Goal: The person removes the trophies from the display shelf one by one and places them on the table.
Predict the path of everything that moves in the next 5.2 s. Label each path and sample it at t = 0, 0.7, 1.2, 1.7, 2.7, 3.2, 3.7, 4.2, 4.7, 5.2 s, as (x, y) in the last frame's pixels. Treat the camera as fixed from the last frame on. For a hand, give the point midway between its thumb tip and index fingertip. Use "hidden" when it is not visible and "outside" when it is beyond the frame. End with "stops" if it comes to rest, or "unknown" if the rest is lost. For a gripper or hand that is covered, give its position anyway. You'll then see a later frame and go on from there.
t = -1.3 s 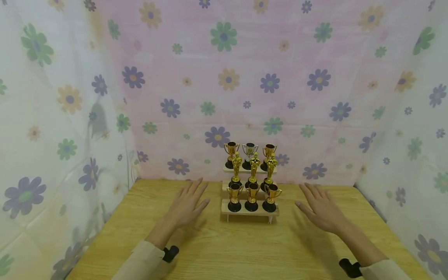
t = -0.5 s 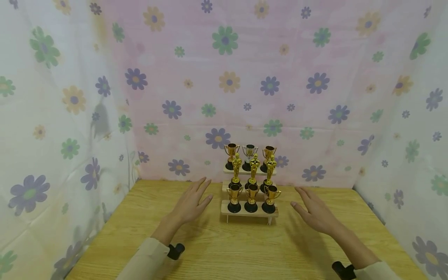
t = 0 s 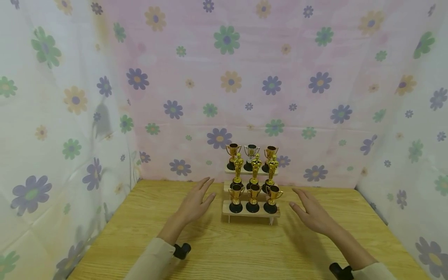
left hand: (210, 186) (217, 183) (220, 183) (222, 183) stops
right hand: (286, 195) (282, 197) (278, 200) (273, 202) (268, 203) stops

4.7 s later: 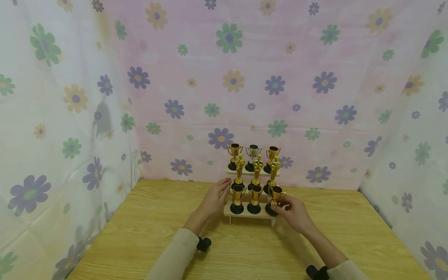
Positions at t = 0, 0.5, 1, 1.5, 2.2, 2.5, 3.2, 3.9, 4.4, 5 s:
small gold trophy cup: (275, 201) (277, 201) (281, 203) (288, 204) (292, 204) (294, 204) (297, 208) (298, 214) stops
right hand: (267, 204) (269, 205) (274, 207) (281, 207) (284, 207) (286, 207) (290, 210) (291, 216) (290, 220) (291, 220)

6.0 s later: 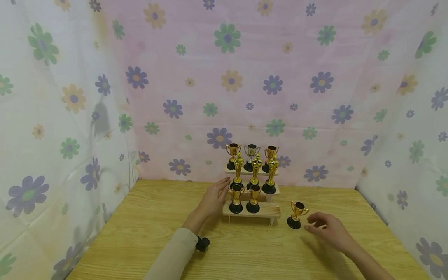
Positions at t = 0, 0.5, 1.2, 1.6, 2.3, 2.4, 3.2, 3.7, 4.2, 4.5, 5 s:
right hand: (300, 222) (294, 223) (276, 215) (269, 210) (258, 205) (258, 205) (249, 203) stops

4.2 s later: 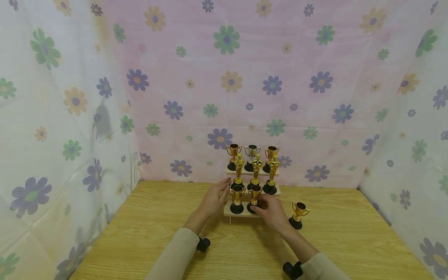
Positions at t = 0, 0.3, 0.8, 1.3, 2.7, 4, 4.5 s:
small gold trophy cup: (254, 200) (254, 200) (256, 200) (259, 201) (274, 209) (292, 219) (301, 224)
right hand: (247, 205) (247, 205) (249, 206) (252, 207) (267, 215) (284, 225) (293, 228)

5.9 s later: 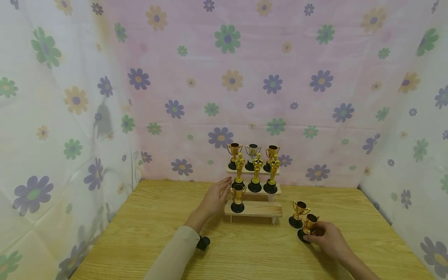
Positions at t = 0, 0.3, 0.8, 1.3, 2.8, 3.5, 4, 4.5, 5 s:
right hand: (300, 234) (301, 234) (306, 239) (291, 236) (250, 212) (242, 204) (236, 203) (232, 204) (231, 203)

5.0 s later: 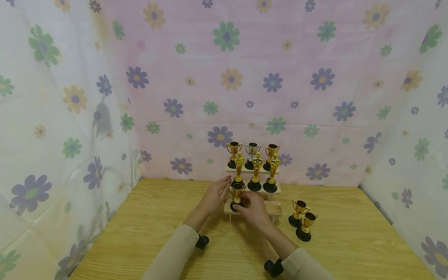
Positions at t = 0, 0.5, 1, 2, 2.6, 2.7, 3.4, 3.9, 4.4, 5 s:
small gold trophy cup: (237, 198) (237, 197) (242, 199) (261, 210) (268, 216) (270, 216) (278, 221) (281, 222) (284, 223) (288, 223)
right hand: (230, 202) (230, 202) (236, 204) (255, 216) (262, 222) (263, 222) (271, 227) (273, 227) (277, 228) (281, 229)

